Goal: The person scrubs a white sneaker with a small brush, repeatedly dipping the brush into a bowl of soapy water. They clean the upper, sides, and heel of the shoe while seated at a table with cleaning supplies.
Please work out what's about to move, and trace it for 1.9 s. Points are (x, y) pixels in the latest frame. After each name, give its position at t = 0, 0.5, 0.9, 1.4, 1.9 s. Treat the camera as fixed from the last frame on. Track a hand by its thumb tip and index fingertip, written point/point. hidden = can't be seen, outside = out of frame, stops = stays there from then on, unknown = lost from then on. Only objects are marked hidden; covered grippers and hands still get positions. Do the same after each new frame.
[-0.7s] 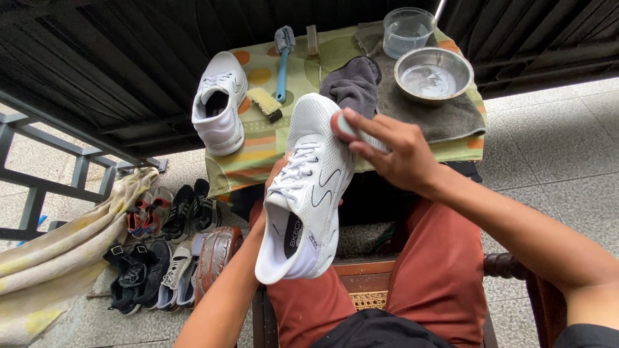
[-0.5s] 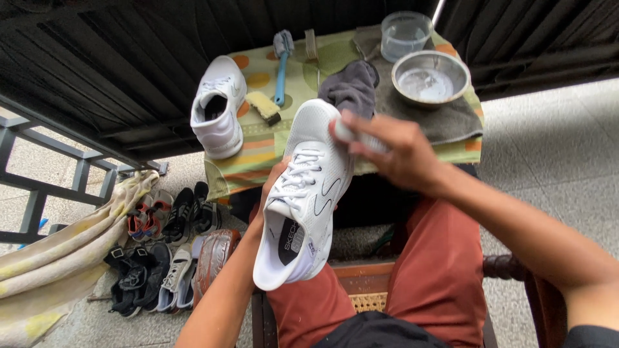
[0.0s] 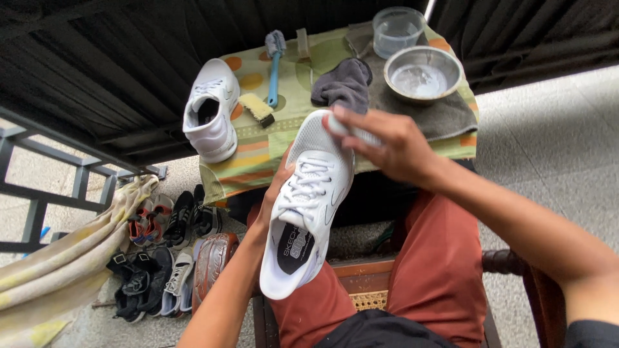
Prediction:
white sneaker: (309, 200) (324, 201) (318, 197) (327, 200) (324, 201)
small white and red scrub brush: (350, 130) (365, 112) (356, 124) (341, 153) (351, 145)
left hand: (293, 165)/(301, 140) (304, 174)/(311, 141) (303, 167)/(295, 140) (322, 179)/(303, 153) (313, 172)/(298, 145)
right hand: (344, 154)/(337, 130) (357, 119)/(356, 83) (339, 138)/(337, 101) (330, 161)/(323, 130) (338, 140)/(333, 105)

